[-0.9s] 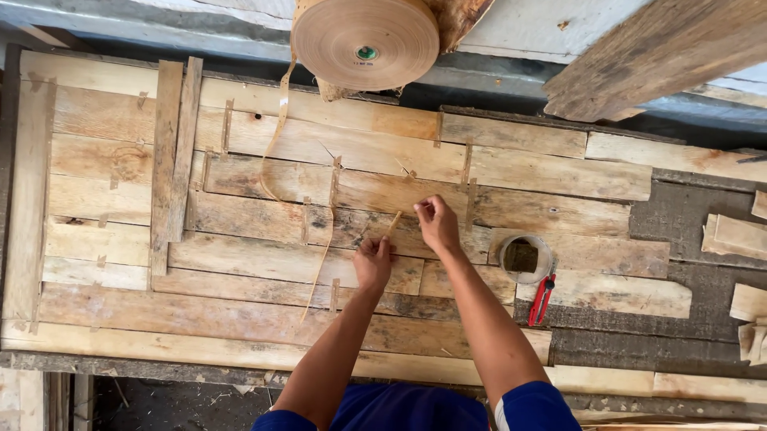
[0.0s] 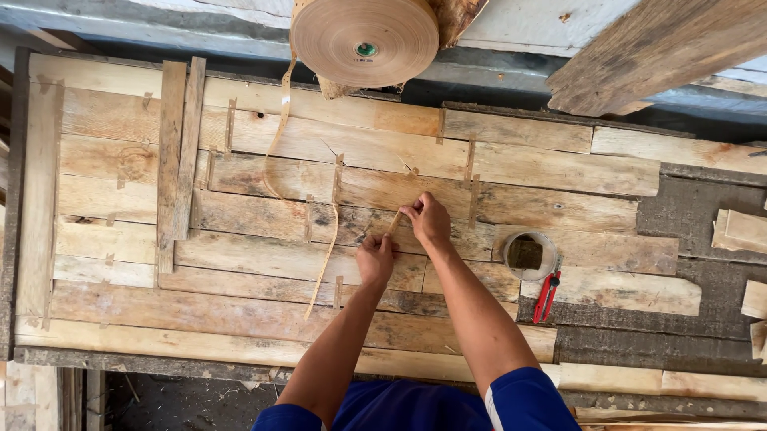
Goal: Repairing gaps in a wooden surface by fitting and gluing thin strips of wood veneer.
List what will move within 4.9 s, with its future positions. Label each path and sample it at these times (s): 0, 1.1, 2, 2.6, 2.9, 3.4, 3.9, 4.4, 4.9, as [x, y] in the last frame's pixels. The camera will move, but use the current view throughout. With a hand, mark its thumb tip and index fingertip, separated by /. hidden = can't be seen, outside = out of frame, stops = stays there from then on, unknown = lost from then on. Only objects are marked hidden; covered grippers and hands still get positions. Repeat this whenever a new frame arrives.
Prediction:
short strip of tan veneer tape: [394, 224] [393, 227] [390, 229] [390, 232] [390, 233] [364, 234] [395, 274] [402, 290] [426, 304]
left hand: [387, 233]/[391, 242] [387, 233]/[390, 243] [389, 233]/[390, 244] [407, 248]/[403, 251] [385, 239]/[385, 245] [362, 244]/[368, 245] [386, 279]/[390, 278] [393, 294]/[393, 286] [417, 309]/[404, 293]
right hand: [399, 207]/[416, 209] [396, 212]/[416, 212] [391, 217]/[418, 209] [395, 208]/[419, 203] [391, 217]/[417, 205] [408, 201]/[416, 200] [405, 275]/[406, 272] [406, 292]/[409, 290] [438, 302]/[439, 304]

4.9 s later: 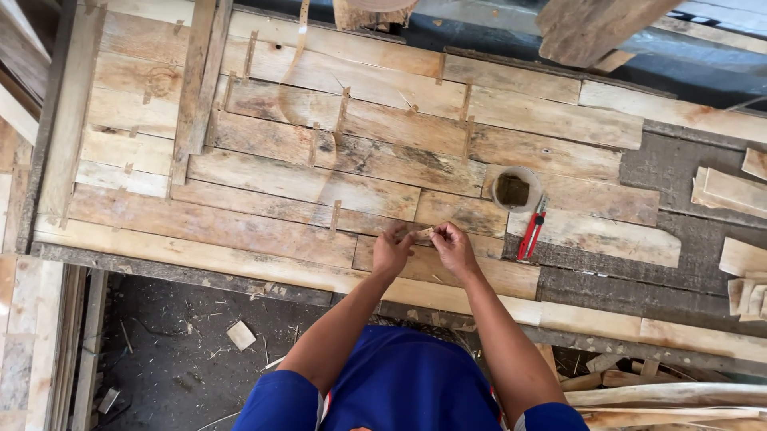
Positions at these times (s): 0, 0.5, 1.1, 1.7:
short strip of tan veneer tape: [421, 233] [449, 239] [481, 215] [512, 191]
left hand: [411, 234]/[401, 224] [438, 241]/[437, 243] [491, 216]/[488, 217] [499, 193]/[493, 193]
right hand: [432, 234]/[433, 236] [457, 238]/[459, 241] [521, 223]/[528, 212] [518, 194]/[531, 185]

